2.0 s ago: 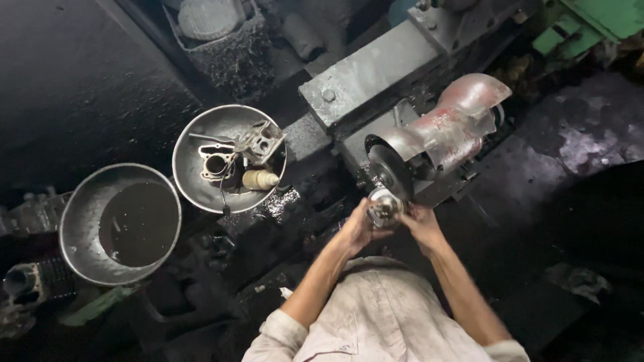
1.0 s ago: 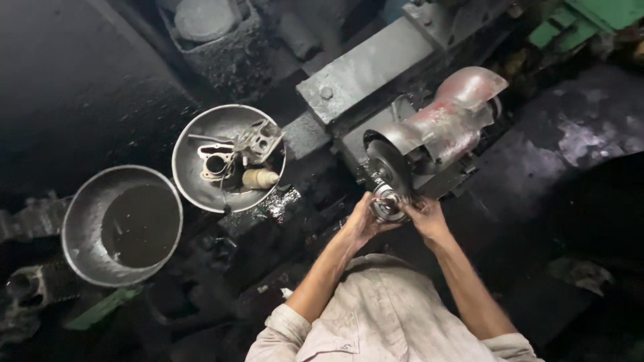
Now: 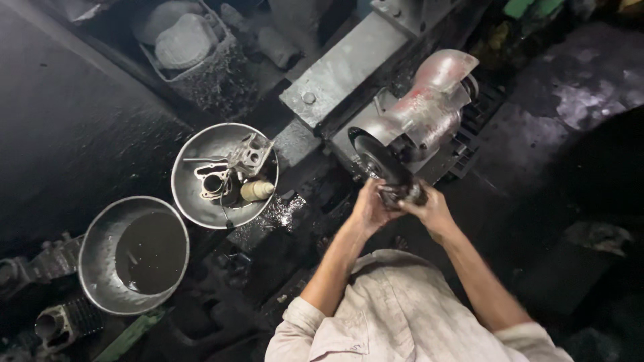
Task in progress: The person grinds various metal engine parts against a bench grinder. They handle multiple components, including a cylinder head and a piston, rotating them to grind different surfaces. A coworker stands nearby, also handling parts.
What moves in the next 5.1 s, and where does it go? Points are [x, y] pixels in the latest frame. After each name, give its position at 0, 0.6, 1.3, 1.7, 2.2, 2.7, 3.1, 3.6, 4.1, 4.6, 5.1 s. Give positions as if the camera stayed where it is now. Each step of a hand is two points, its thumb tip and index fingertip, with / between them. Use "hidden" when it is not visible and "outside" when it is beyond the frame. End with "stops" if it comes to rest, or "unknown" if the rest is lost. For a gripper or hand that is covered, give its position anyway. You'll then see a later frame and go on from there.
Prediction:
round steel crankshaft with flywheel discs: [401, 195] [393, 202] [404, 205] [395, 200] [396, 198] [391, 201] [393, 201] [403, 197] [391, 200] [391, 197] [383, 195]
left hand: [380, 180]/[400, 187] [370, 181]/[398, 194] [401, 196]/[412, 199] [379, 183]/[404, 191] [376, 182]/[396, 192] [377, 174]/[398, 184] [377, 187]/[396, 198] [384, 182]/[402, 191] [380, 196]/[392, 198] [369, 181]/[392, 186] [356, 178]/[382, 178]
right hand: [402, 206]/[405, 187] [398, 217]/[400, 201] [408, 213]/[407, 197] [403, 206]/[403, 196] [407, 206]/[411, 206] [402, 198]/[405, 188] [402, 208]/[402, 202] [408, 204]/[414, 185] [400, 203]/[393, 196] [396, 202]/[396, 195] [384, 198]/[385, 191]

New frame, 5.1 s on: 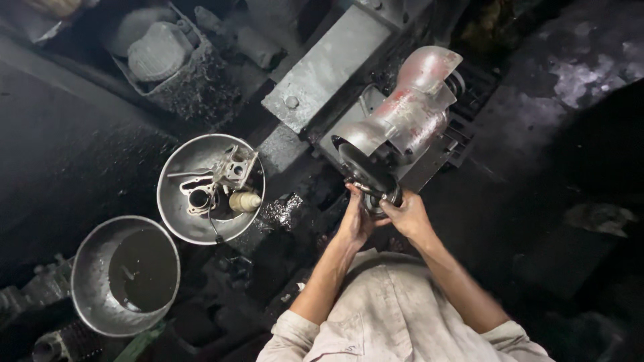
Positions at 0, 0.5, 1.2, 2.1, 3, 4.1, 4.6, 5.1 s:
round steel crankshaft with flywheel discs: [380, 200] [406, 206] [388, 202] [391, 201] [380, 198] [371, 200] [396, 205] [373, 198]
left hand: [350, 188]/[379, 182] [378, 196]/[405, 199] [357, 190]/[389, 186] [375, 191]/[392, 191] [352, 192]/[381, 188] [351, 191]/[373, 188] [376, 204]/[386, 194] [344, 192]/[374, 188]
right hand: [382, 203]/[382, 195] [406, 213]/[409, 202] [387, 208]/[388, 193] [389, 204]/[389, 196] [382, 203]/[396, 178] [379, 203]/[380, 191] [393, 225]/[410, 194] [376, 208]/[379, 183]

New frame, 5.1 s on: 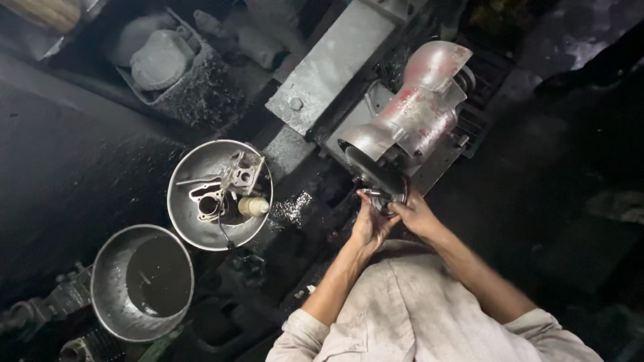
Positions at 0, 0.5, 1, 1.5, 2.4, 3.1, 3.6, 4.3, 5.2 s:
round steel crankshaft with flywheel discs: [388, 197] [399, 194] [410, 208] [392, 195] [394, 190] [416, 199] [396, 189] [436, 210] [161, 287]
left hand: [359, 193]/[389, 186] [368, 195]/[398, 189] [375, 212]/[403, 193] [363, 193]/[395, 186] [361, 188]/[396, 182] [388, 198]/[412, 194] [365, 183]/[393, 178] [423, 214]/[430, 197] [161, 279]/[143, 295]
right hand: [392, 206]/[393, 180] [400, 207]/[402, 182] [407, 222]/[418, 186] [395, 203]/[399, 179] [392, 198]/[391, 186] [414, 214]/[423, 193] [397, 198]/[395, 181] [454, 232]/[467, 198] [358, 241]/[349, 233]

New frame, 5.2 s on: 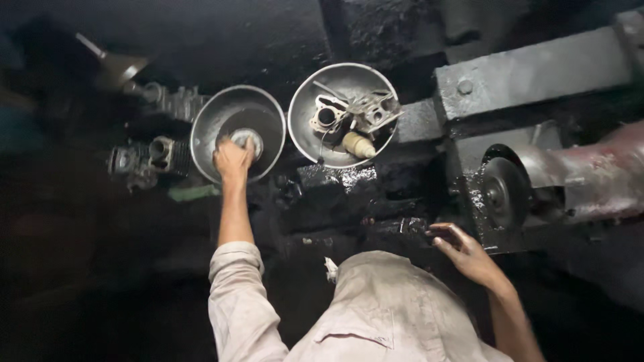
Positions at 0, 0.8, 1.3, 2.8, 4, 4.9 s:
round steel crankshaft with flywheel discs: [245, 145] hidden hidden hidden hidden [227, 146]
aluminium cylinder head: [373, 111] [373, 111] [361, 89] [455, 236] [482, 265] [467, 247]
left hand: [251, 139]/[227, 140] [360, 130]/[351, 109] [370, 96]/[355, 74] [465, 231]/[461, 202] [492, 253]/[484, 225] [472, 230]/[474, 232]
right hand: [436, 241]/[431, 228] [435, 248]/[430, 240] [457, 267]/[453, 256] [490, 235]/[482, 233] [508, 267]/[498, 259] [474, 254]/[505, 245]

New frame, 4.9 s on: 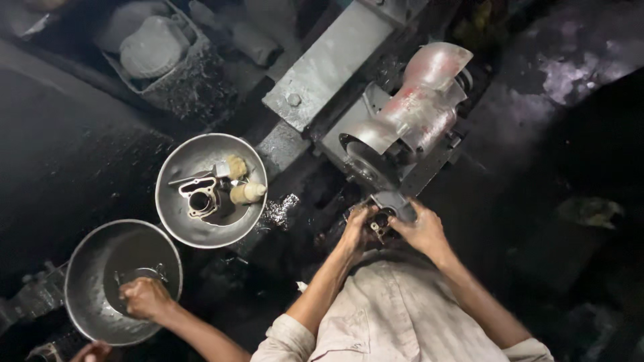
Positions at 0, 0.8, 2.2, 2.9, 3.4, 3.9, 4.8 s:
aluminium cylinder head: [385, 216] [393, 216] [409, 203] [395, 216] [390, 204] [393, 202] [400, 202]
left hand: [375, 204]/[379, 202] [388, 233]/[373, 202] [396, 212]/[394, 194] [383, 228]/[376, 203] [381, 216]/[371, 196] [385, 208]/[373, 191] [390, 206]/[381, 191]
right hand: [391, 220]/[406, 195] [403, 239]/[411, 206] [412, 214]/[425, 187] [403, 226]/[415, 199] [400, 213]/[408, 191] [407, 207]/[415, 191] [409, 203]/[417, 183]

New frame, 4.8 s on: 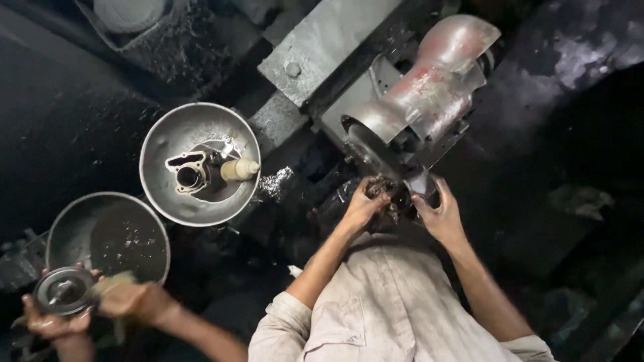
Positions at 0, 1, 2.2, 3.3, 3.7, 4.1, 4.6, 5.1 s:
aluminium cylinder head: [401, 194] [382, 199] [389, 206] [436, 234] [406, 218] [380, 206] [387, 212] [401, 213]
left hand: [390, 197]/[382, 181] [371, 200]/[365, 191] [386, 226]/[369, 191] [424, 266]/[420, 202] [395, 244]/[387, 204] [357, 193]/[362, 188] [360, 197]/[364, 191] [387, 220]/[380, 191]
right hand: [412, 197]/[421, 177] [390, 197]/[404, 180] [406, 203]/[406, 183] [441, 253]/[448, 213] [431, 223]/[428, 194] [395, 189]/[395, 182] [394, 204]/[399, 189] [402, 217]/[413, 194]

